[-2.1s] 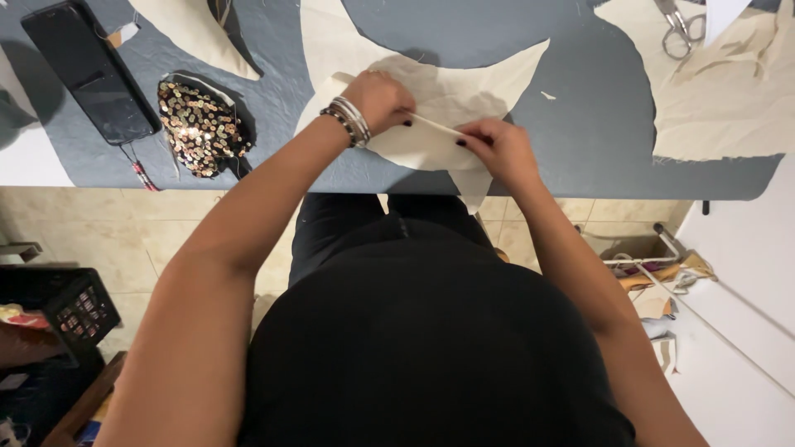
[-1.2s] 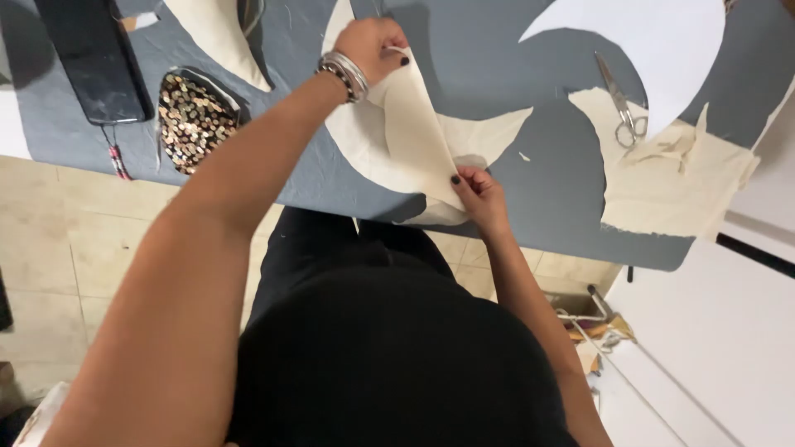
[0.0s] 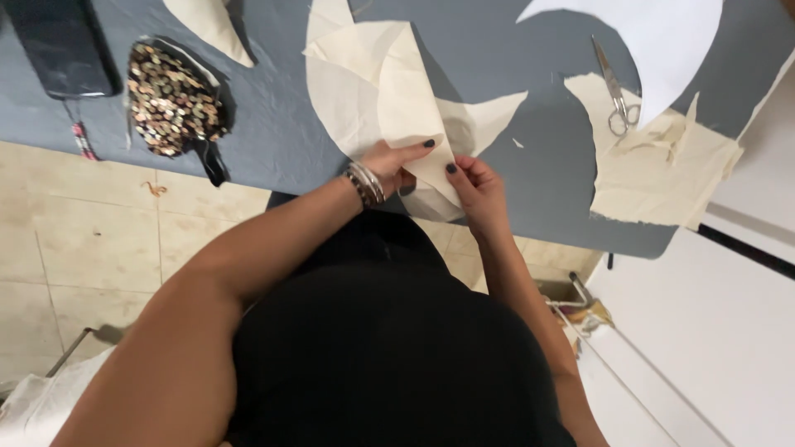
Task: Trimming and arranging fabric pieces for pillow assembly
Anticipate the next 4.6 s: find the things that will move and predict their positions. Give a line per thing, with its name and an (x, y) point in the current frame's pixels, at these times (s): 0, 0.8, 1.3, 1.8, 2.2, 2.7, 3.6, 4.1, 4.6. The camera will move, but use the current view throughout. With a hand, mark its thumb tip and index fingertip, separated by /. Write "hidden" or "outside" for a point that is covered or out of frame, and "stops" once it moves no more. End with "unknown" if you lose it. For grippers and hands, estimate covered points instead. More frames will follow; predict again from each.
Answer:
metal scissors: (615, 91) (606, 95) (600, 101) (591, 191) (465, 199) (458, 204) (458, 208) (458, 196) (456, 198)
left hand: (442, 146)/(425, 141) (429, 171)/(421, 148) stops
right hand: (448, 164)/(450, 158) (617, 123)/(617, 103) (598, 131)/(610, 112) (560, 218)/(570, 202) (449, 236)/(468, 226) (442, 239)/(461, 233) (444, 241)/(462, 241) (444, 232)/(467, 227) (442, 234)/(465, 230)

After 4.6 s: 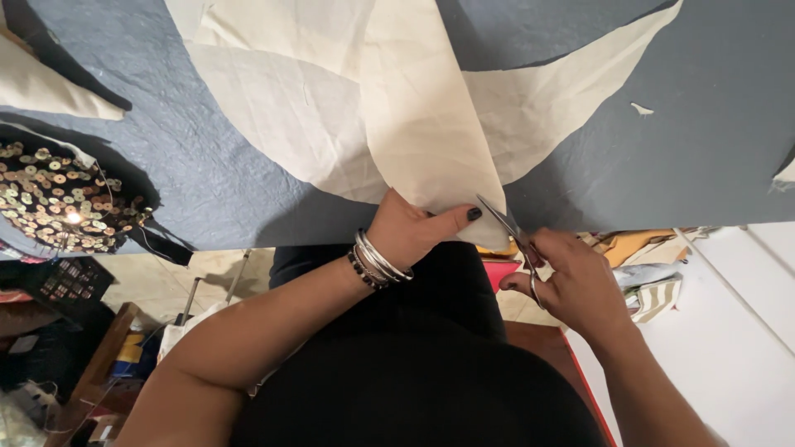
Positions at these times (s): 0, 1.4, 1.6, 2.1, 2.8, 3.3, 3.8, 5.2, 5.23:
metal scissors: (515, 232) (515, 238) (515, 239) (516, 243) (554, 289) (649, 142) (634, 155) (595, 274) (590, 279)
right hand: (499, 280)/(534, 264) (494, 276)/(522, 274) (493, 278)/(522, 275) (500, 283)/(522, 280) (594, 335)/(576, 343) (635, 201)/(661, 183) (641, 207)/(663, 187) (574, 355)/(564, 331) (572, 360)/(572, 342)

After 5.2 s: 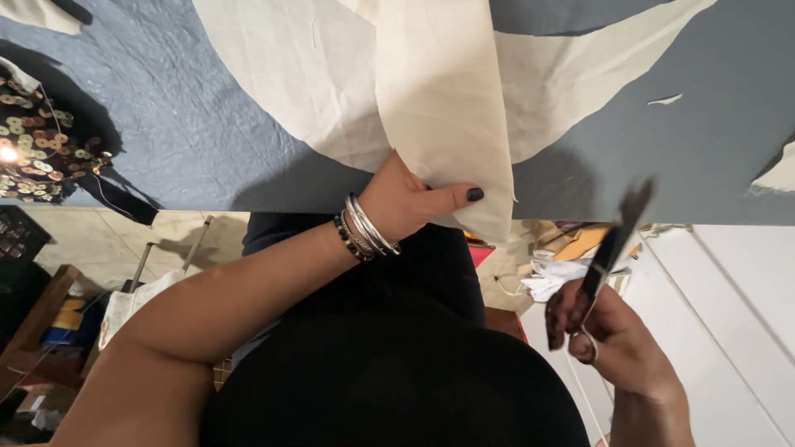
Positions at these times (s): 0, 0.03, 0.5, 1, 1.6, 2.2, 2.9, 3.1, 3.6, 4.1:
cream crescent fabric piece: (441, 82) (441, 82) (441, 84) (441, 82) (438, 77) (434, 70) (442, 69) (436, 73) (437, 72) (424, 71)
metal scissors: (604, 263) (599, 268) (555, 288) (553, 282) (530, 254) (523, 243) (521, 233) (521, 237) (522, 229) (517, 228)
left hand: (476, 190)/(474, 145) (476, 190)/(474, 146) (475, 190)/(473, 143) (475, 190)/(471, 138) (477, 190)/(478, 144) (478, 191)/(475, 142) (440, 177)/(404, 107) (426, 176)/(413, 109) (450, 143)/(439, 116) (441, 150)/(415, 74)
right hand: (577, 343)/(564, 318) (578, 348)/(572, 329) (605, 357)/(555, 342) (606, 353)/(557, 337) (560, 318)/(529, 310) (547, 303)/(518, 293) (544, 291)/(525, 285) (542, 291)/(526, 286) (556, 297)/(516, 279) (547, 291)/(522, 281)

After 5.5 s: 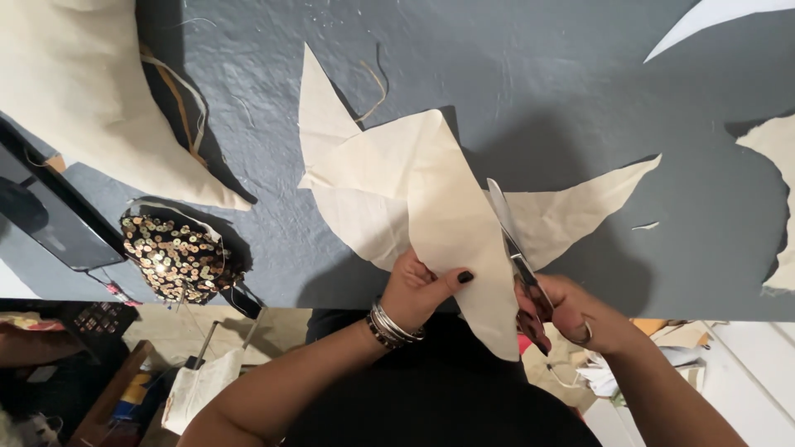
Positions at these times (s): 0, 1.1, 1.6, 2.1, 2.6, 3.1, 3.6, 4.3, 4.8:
cream crescent fabric piece: (452, 226) (458, 224) (429, 218) (541, 278) (421, 216) (446, 210) (479, 196) (411, 313) (442, 237)
metal scissors: (517, 257) (518, 236) (719, 180) stops
left hand: (469, 268)/(460, 242) (461, 271)/(455, 238) (407, 298)/(419, 275) (391, 444)/(378, 396) (356, 272)/(335, 231) (378, 191)/(378, 170) (322, 223)/(332, 247) (267, 350)/(261, 320) (328, 199)/(315, 192)
right hand: (564, 324)/(527, 322) (567, 302)/(543, 303) (708, 252)/(772, 202) (563, 353)/(552, 255) (480, 305)/(495, 258) (525, 310)/(525, 265) (546, 291)/(546, 295) (663, 369)/(677, 349) (606, 231)/(621, 224)

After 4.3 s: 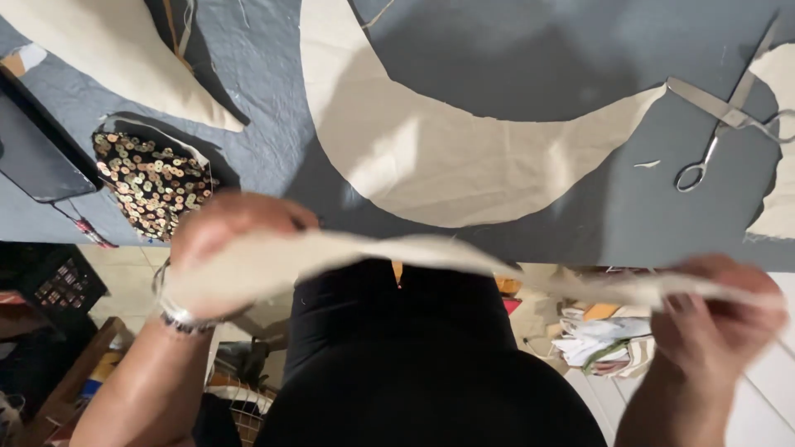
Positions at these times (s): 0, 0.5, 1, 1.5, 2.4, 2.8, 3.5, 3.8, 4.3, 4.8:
cream crescent fabric piece: (416, 251) (446, 177) (452, 166) (457, 165) (461, 182) (439, 163) stops
stuffed crescent pillow: (118, 47) (118, 47) (118, 47) (118, 47) (118, 47) (118, 47) outside outside outside outside
left hand: (276, 255)/(271, 219) (337, 107)/(322, 101) (331, 77)/(310, 33) (323, 70)/(309, 38) (328, 106)/(291, 35) (170, 166)/(99, 117) outside outside outside outside
right hand: (677, 288)/(690, 269) (621, 156)/(636, 151) (605, 148)/(633, 143) (603, 142)/(636, 136) (402, 182)/(418, 132) (298, 161)/(296, 129) (379, 38)/(383, 9) (113, 1)/outside outside outside

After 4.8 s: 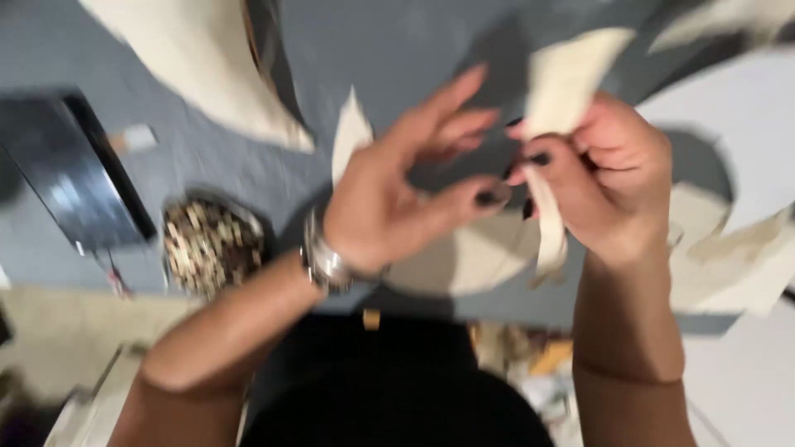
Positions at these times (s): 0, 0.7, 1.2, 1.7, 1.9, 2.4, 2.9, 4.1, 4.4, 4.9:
metal scissors: (633, 225) (633, 225) (633, 225) (633, 225) (633, 225) (633, 225) (633, 225) (638, 223) (649, 227) (661, 266)
cream zipper: (547, 168) (442, 254) (448, 250) (461, 272) (466, 269) (448, 253) (416, 245) (451, 265) (430, 274) (434, 285)
left hand: (490, 196)/(470, 85) (393, 249)/(388, 241) (384, 240)/(378, 238) (383, 273)/(392, 272) (389, 277)/(392, 274) (380, 246)/(382, 252) (388, 241)/(388, 241) (369, 256)/(397, 257) (353, 265)/(354, 248) (371, 260)/(348, 237)
right hand: (538, 138)/(531, 126) (490, 265)/(492, 258) (516, 255)/(520, 246) (529, 273)/(526, 280) (520, 272)/(518, 286) (515, 272)/(501, 279) (411, 248)/(425, 240) (621, 252)/(635, 231) (620, 265)/(650, 232) (609, 302)/(629, 289)

